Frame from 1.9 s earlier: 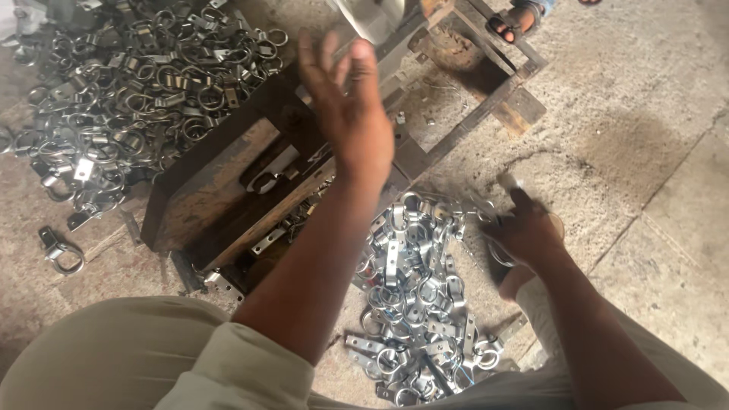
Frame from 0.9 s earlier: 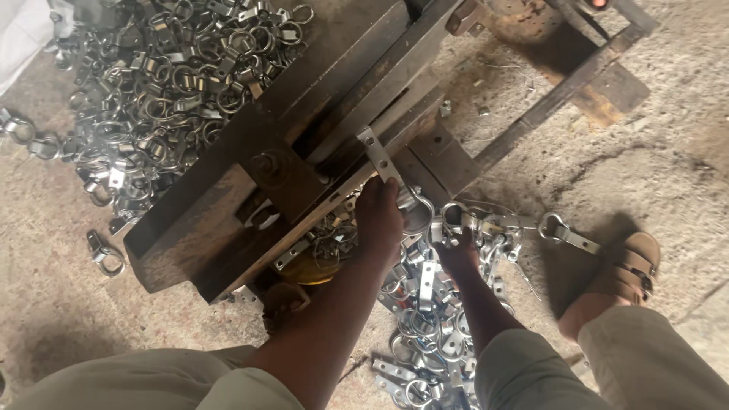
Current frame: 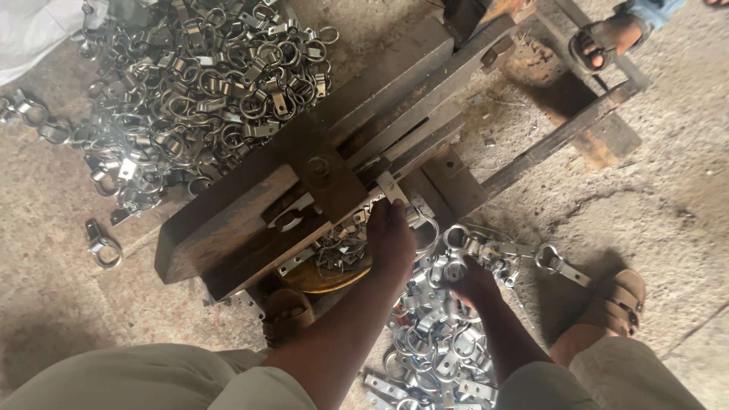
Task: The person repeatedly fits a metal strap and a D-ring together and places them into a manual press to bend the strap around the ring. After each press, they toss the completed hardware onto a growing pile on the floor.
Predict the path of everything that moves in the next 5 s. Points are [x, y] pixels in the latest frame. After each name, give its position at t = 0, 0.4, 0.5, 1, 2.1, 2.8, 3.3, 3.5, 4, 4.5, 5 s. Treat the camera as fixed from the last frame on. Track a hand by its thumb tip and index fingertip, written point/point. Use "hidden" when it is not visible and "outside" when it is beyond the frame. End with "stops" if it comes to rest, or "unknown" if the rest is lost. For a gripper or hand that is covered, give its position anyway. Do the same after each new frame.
metal strap with ring: [408, 211] [414, 206] [412, 206] [423, 187] [407, 203] [415, 214] hidden hidden hidden hidden hidden
metal strap with ring: hidden [490, 324] [501, 331] [580, 289] [614, 310] [621, 306] [539, 265] [447, 221] [414, 209] [404, 216] [402, 215]
left hand: [397, 201]/[404, 210] [402, 198]/[411, 203] [411, 199]/[412, 204] [433, 192]/[426, 190] [405, 192]/[399, 189] [426, 211]/[416, 201] [495, 212]/[489, 225] [450, 215]/[444, 230] [412, 203]/[420, 211] [392, 203]/[405, 207] [391, 201]/[399, 202]
right hand: [440, 275]/[468, 248] [469, 324]/[494, 289] [485, 339]/[501, 298] [602, 315]/[618, 265] [588, 326]/[647, 265] [584, 320]/[660, 269] [508, 291]/[577, 241] [452, 259]/[483, 214] [448, 303]/[455, 271] [443, 290]/[439, 263] [469, 310]/[461, 280]

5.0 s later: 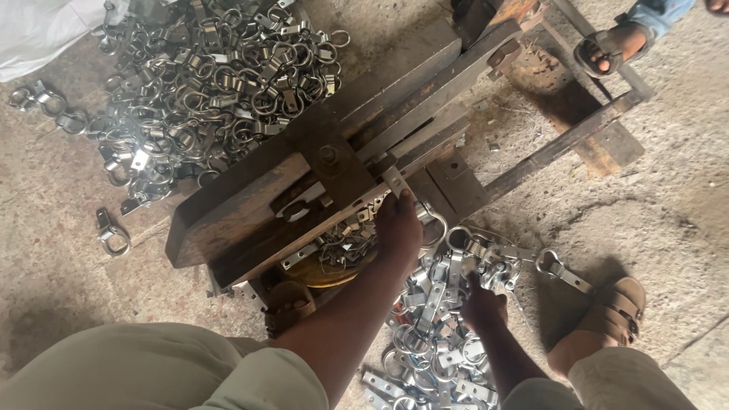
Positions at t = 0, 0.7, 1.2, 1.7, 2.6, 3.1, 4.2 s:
metal strap with ring: [413, 205] [425, 199] [423, 198] [417, 202] [418, 201] [427, 187] [409, 193]
metal strap with ring: hidden [552, 392] [577, 332] [566, 302] [561, 294] [569, 323] [523, 313]
left hand: [404, 190]/[411, 193] [443, 199]/[427, 193] [440, 203]/[424, 192] [428, 204]/[413, 208] [429, 198]/[420, 198] [431, 195]/[430, 191] [403, 182]/[398, 182]
right hand: [474, 308]/[467, 279] [552, 389]/[568, 394] [611, 351]/[613, 305] [591, 313]/[585, 270] [574, 313]/[590, 264] [591, 292]/[586, 255] [529, 319]/[550, 285]

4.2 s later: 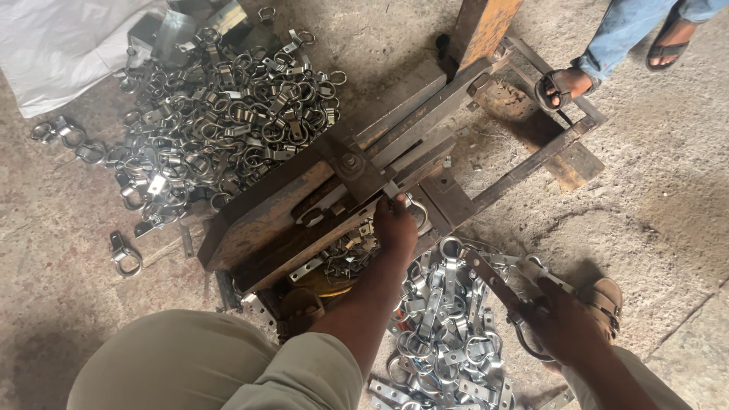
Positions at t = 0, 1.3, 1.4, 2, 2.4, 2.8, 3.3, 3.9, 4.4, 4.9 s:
metal strap with ring: [510, 302] [511, 305] [511, 308] [527, 286] [447, 230] [391, 213] [394, 210] [399, 215] stops
metal strap with ring: hidden hidden hidden hidden hidden hidden hidden [501, 285] [505, 286] [497, 303]
left hand: [399, 194]/[393, 196] [411, 196]/[403, 200] [405, 195]/[386, 193] [452, 156]/[412, 141] [457, 235]/[460, 237] [409, 207]/[402, 203] [407, 202]/[409, 210] [393, 207]/[397, 215] stops
right hand: [516, 305]/[531, 276] [525, 314]/[526, 285] [525, 312]/[527, 283] [525, 287]/[537, 271] [498, 239]/[505, 233] [470, 275]/[491, 260] [470, 274]/[501, 264] [498, 288]/[521, 270] [498, 300]/[512, 288] [498, 321]/[504, 300]

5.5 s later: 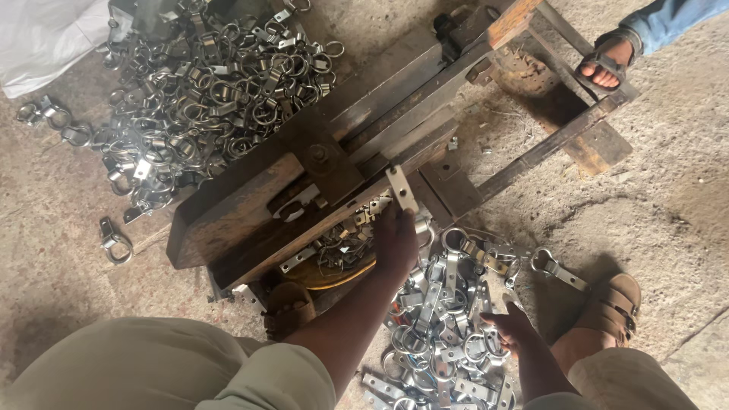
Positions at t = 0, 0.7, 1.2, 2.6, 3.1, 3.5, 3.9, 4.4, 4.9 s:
metal strap with ring: [409, 205] [429, 188] [421, 184] [340, 68] [221, 87] stops
metal strap with ring: [498, 305] [578, 280] [591, 288] [591, 287] [451, 210] [409, 186] [418, 193] [415, 205] [420, 195]
metal strap with ring: hidden hidden hidden hidden hidden hidden hidden [530, 260] [596, 301]
left hand: [409, 210]/[412, 207] [433, 197]/[423, 194] [419, 183]/[411, 184] [383, 111]/[379, 95] [471, 215]/[460, 225] [410, 188]/[416, 195] [417, 185]/[424, 192] [409, 191]/[413, 197] [429, 187]/[425, 185]
right hand: [483, 317]/[504, 299] [558, 287]/[583, 238] [570, 305]/[600, 264] [570, 293]/[616, 250] [507, 254]/[543, 216] [474, 296]/[501, 277] [485, 306]/[502, 281] [539, 280]/[563, 261] [666, 320]/[707, 278]

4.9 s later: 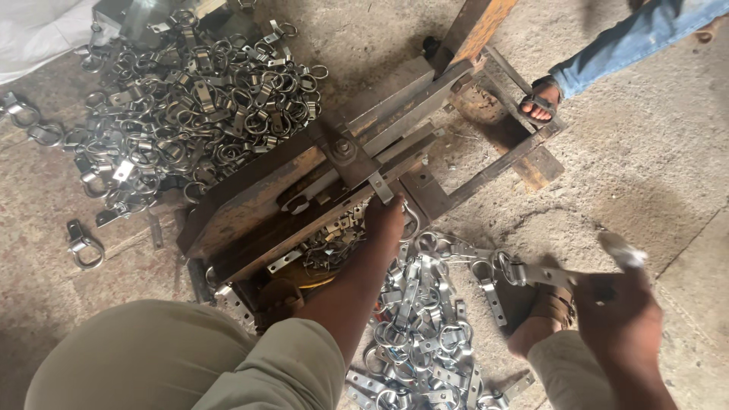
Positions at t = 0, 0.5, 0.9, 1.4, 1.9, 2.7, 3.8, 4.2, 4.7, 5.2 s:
metal strap with ring: [392, 202] [394, 196] [403, 189] [393, 194] [390, 194] [388, 192] hidden hidden [235, 124] [235, 124]
metal strap with ring: [535, 274] [573, 333] [528, 379] [520, 377] [515, 367] [513, 361] [484, 279] [405, 213] [381, 203] [384, 205]
left hand: [400, 193]/[396, 193] [410, 200]/[403, 198] [414, 199]/[410, 195] [398, 185]/[392, 187] [395, 188]/[390, 190] [396, 186]/[381, 184] [489, 275]/[484, 253] [411, 216]/[409, 220] [380, 203]/[385, 214] [379, 202]/[385, 209]
right hand: [583, 282]/[605, 249] [683, 246]/[663, 244] [462, 337]/[497, 275] [489, 323]/[502, 287] [489, 320]/[501, 291] [488, 316]/[498, 294] [507, 260]/[526, 238] [450, 258]/[469, 249] [393, 302]/[405, 274] [403, 283]/[414, 261]

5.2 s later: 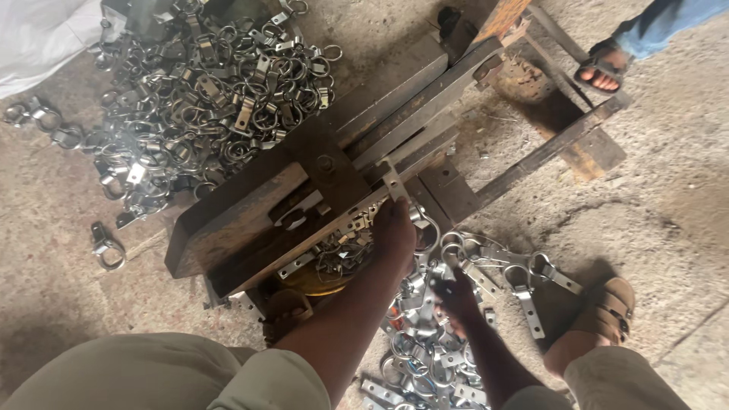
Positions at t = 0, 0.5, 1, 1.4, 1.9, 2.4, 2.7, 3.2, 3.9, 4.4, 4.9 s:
metal strap with ring: [407, 205] [413, 216] [415, 219] [412, 211] [424, 199] [411, 205] [408, 204] [403, 201] [391, 190] [452, 219] [437, 284]
metal strap with ring: [444, 285] [498, 322] outside [553, 348] [550, 341] [544, 336] [544, 333] [547, 333] [540, 319] stops
left hand: [401, 202]/[409, 208] [404, 205]/[414, 208] [411, 206]/[418, 210] [429, 214]/[418, 211] [434, 203]/[426, 199] [412, 189]/[412, 192] [407, 191]/[409, 195] [404, 191]/[400, 191] [397, 185]/[391, 186] [449, 209]/[439, 215] [454, 298]/[432, 262]
right hand: [432, 286]/[446, 259] [489, 344]/[503, 287] outside/[529, 328] [547, 369]/[557, 296] [537, 358]/[555, 294] [536, 354]/[551, 295] [537, 351]/[551, 293] [535, 346]/[551, 290] [528, 338]/[541, 287] [525, 342]/[538, 287] [517, 321]/[529, 286]

